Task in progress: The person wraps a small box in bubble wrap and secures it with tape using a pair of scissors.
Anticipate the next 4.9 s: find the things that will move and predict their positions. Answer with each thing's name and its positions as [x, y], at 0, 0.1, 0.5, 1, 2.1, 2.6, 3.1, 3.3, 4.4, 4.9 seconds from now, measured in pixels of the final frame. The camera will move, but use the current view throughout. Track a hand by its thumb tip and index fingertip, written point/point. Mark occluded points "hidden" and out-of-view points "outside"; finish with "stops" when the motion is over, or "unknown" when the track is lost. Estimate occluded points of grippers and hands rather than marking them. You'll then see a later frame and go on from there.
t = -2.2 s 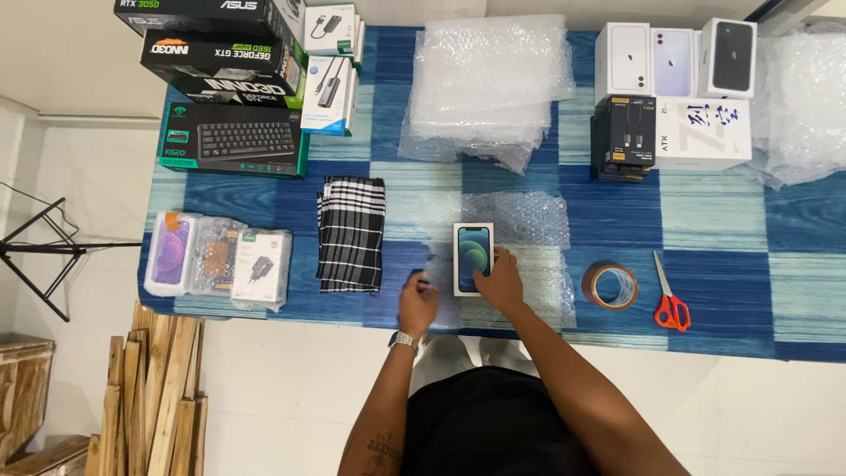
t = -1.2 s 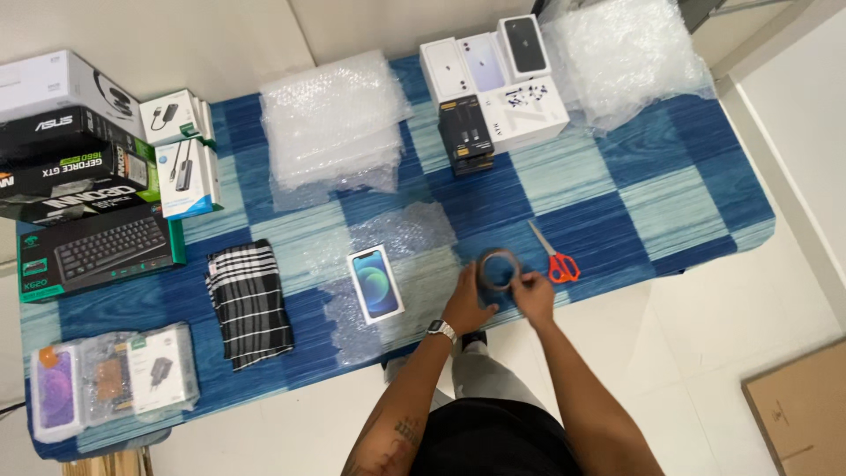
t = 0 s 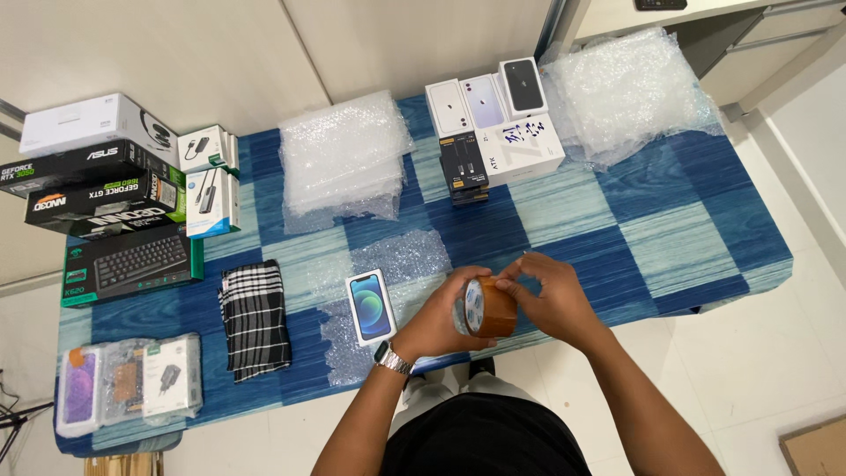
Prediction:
brown packing tape roll: [489, 308] [487, 309] [472, 307] [473, 319] [510, 361] [500, 355] [473, 350] [467, 348] [451, 349] [454, 345]
orange-handled scissors: [547, 287] [547, 287] [547, 287] [547, 287] [547, 287] [547, 285] [535, 279] [563, 305] [527, 312] [538, 308]
left hand: [494, 348]/[489, 274] [490, 350]/[486, 277] [478, 334]/[472, 278] [489, 331]/[487, 275] [518, 377]/[533, 311] [504, 376]/[509, 296] [479, 383]/[486, 297] [471, 383]/[478, 297] [454, 387]/[465, 296] [462, 380]/[468, 281]
right hand: [500, 277]/[500, 282] [498, 278]/[499, 283] [496, 283]/[497, 286] [494, 280]/[493, 283] [530, 276]/[527, 217] [547, 302]/[550, 298] [546, 299]/[547, 283] [567, 319]/[552, 297] [556, 358]/[555, 311] [561, 326]/[539, 318]

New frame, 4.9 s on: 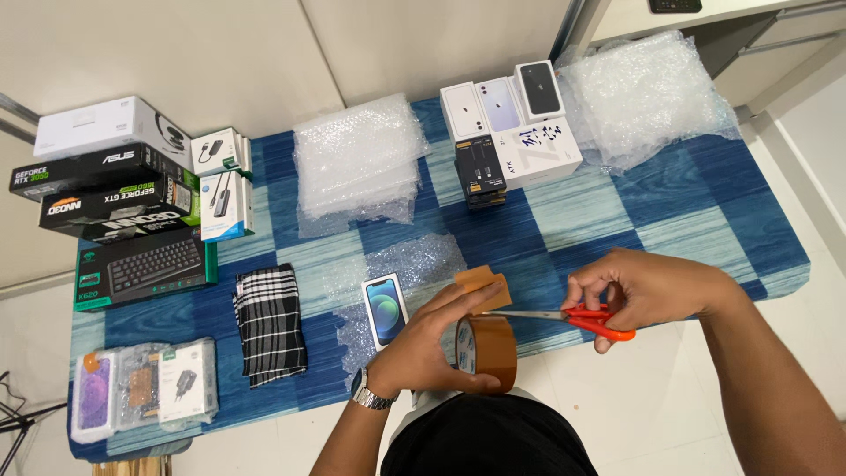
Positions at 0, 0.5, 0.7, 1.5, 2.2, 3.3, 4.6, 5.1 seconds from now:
brown packing tape roll: [486, 353] [528, 302] [523, 295] stops
orange-handled scissors: [568, 315] [566, 291] stops
cut strip of brown tape: [482, 287] [522, 254] [530, 259] [493, 256] [295, 356] [353, 292] [375, 288] [395, 266]
left hand: [496, 388]/[499, 287] [549, 322]/[547, 257] [546, 312]/[546, 258] [519, 293]/[504, 257] [326, 369]/[301, 346] [373, 332]/[360, 285] [377, 337]/[384, 294] [380, 337]/[391, 301]
right hand: [592, 333]/[569, 325] [563, 310]/[570, 298] [557, 318]/[565, 301] [550, 289]/[551, 283] [355, 330]/[357, 324] [391, 323]/[393, 314] [390, 280]/[390, 283] [401, 262]/[400, 270]

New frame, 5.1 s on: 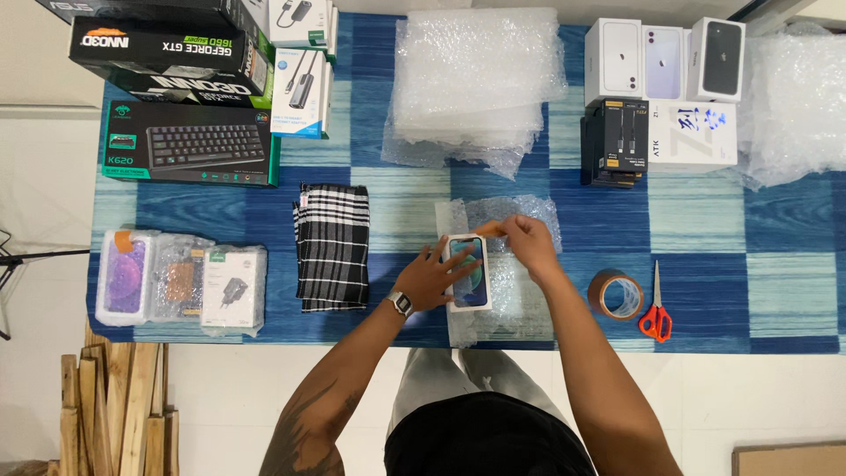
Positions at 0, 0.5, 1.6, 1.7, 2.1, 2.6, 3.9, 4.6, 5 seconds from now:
cut strip of brown tape: [492, 229] [499, 263] [471, 278] stops
left hand: [455, 299]/[479, 266] [464, 298]/[465, 247] stops
right hand: [501, 228]/[495, 235] [504, 265]/[510, 265] [477, 282]/[478, 276] [471, 278]/[476, 274] [466, 275]/[472, 269] [467, 271]/[477, 265] [471, 276]/[488, 251] [477, 275]/[492, 248] [485, 280]/[487, 245]

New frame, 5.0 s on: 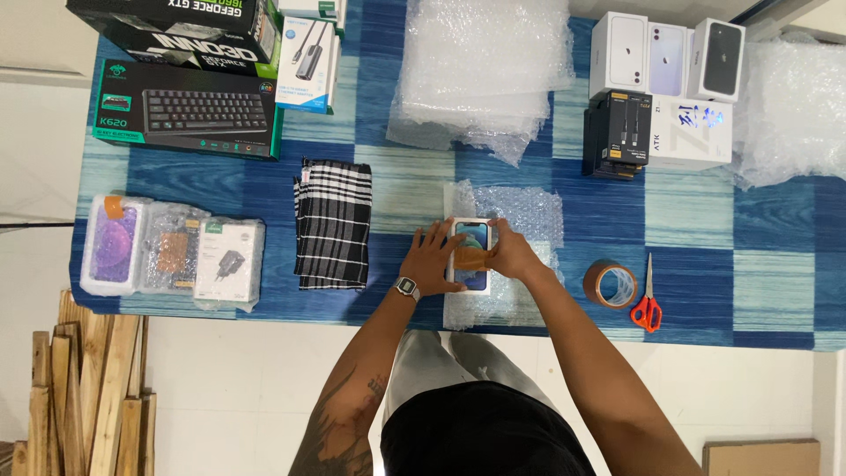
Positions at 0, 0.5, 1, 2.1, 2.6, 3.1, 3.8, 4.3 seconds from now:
white iPhone box with green screen picture: [471, 255] [469, 256] [467, 255] [467, 256] [460, 261] [468, 275] [479, 287] [472, 287]
single bubble wrap sheet: [504, 255] [502, 255] [502, 255] [506, 257] [496, 240] [479, 242] [479, 251] [475, 250]
cut strip of brown tape: [471, 259] [471, 259] [471, 259] [471, 261] [466, 262] [475, 276] [480, 285] [474, 285]
left hand: [464, 288]/[465, 235] [464, 288]/[464, 235] [465, 287]/[464, 235] [458, 241]/[463, 225] [444, 273]/[428, 256] [430, 270]/[426, 255] [460, 308]/[467, 264] [442, 315]/[449, 265]
right hand: [484, 264]/[487, 230] [479, 261]/[495, 235] [484, 254]/[491, 257] [475, 268]/[484, 257] [479, 259]/[481, 247] [481, 308]/[479, 260] [492, 315]/[496, 266] [485, 309]/[493, 263]

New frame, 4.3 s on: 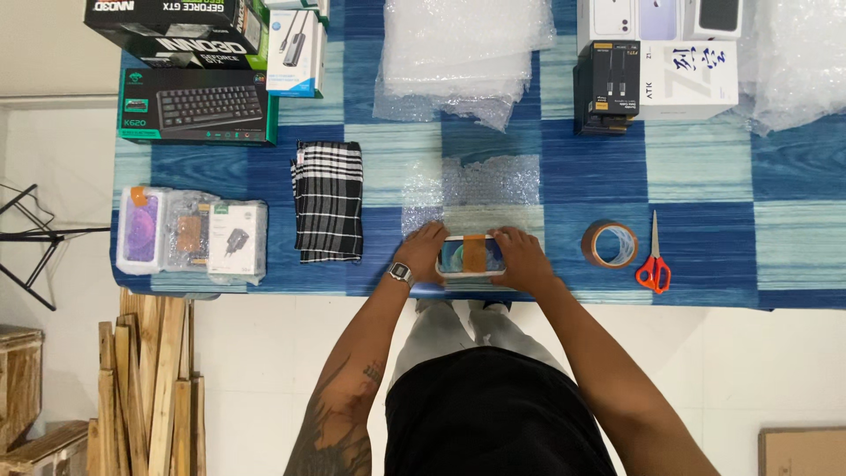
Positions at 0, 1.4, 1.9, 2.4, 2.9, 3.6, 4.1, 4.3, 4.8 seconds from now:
white iPhone box with green screen picture: [472, 255] [477, 250] [478, 246] [477, 242] [475, 232] stops
left hand: [443, 284]/[448, 235] [453, 277]/[453, 236] [465, 261]/[464, 246] [454, 254]/[466, 234] [452, 243]/[456, 222] [454, 243]/[452, 202] [459, 223]/[452, 190] [458, 223]/[452, 173] [461, 225]/[456, 179]
right hand: [486, 277]/[491, 230] [500, 270]/[494, 237] [493, 264]/[493, 235] [493, 252]/[496, 230] [494, 242]/[496, 220] [494, 228]/[502, 201] [491, 227]/[494, 185] [489, 228]/[492, 181] [492, 228]/[501, 206]

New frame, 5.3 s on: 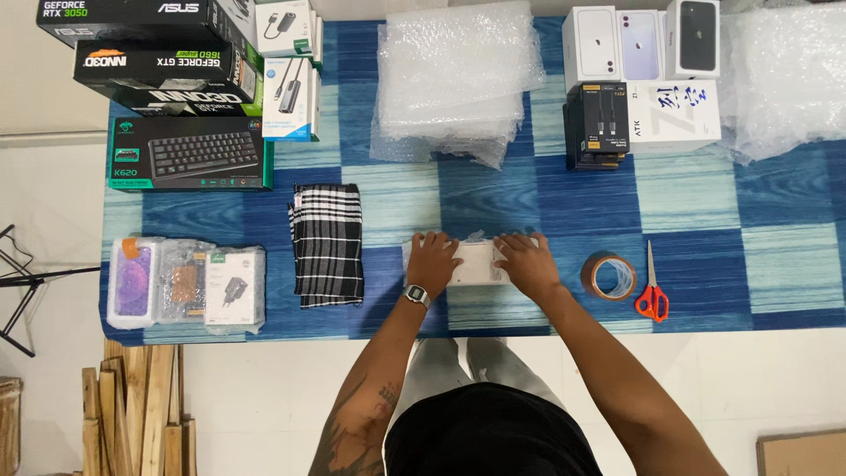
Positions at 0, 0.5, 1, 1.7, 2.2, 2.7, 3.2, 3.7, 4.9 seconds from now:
brown packing tape roll: [608, 276] [608, 276] [608, 276] [659, 287] [765, 311] [767, 305] [737, 296] [747, 290] [768, 308]
left hand: [463, 259]/[455, 244] [472, 278]/[468, 269] [593, 304]/[595, 281] [667, 324]/[660, 255] [770, 364]/[790, 280] [737, 349]/[810, 284] [724, 337]/[794, 287] [731, 316]/[816, 311] [803, 382]/[785, 258]
right hand: [494, 262]/[495, 240] [534, 284]/[535, 267] [628, 296]/[635, 293] [695, 303]/[698, 281] [782, 360]/[818, 294] [800, 348]/[841, 334] [747, 359]/[802, 330] [742, 338]/[757, 297] [763, 352]/[805, 284]

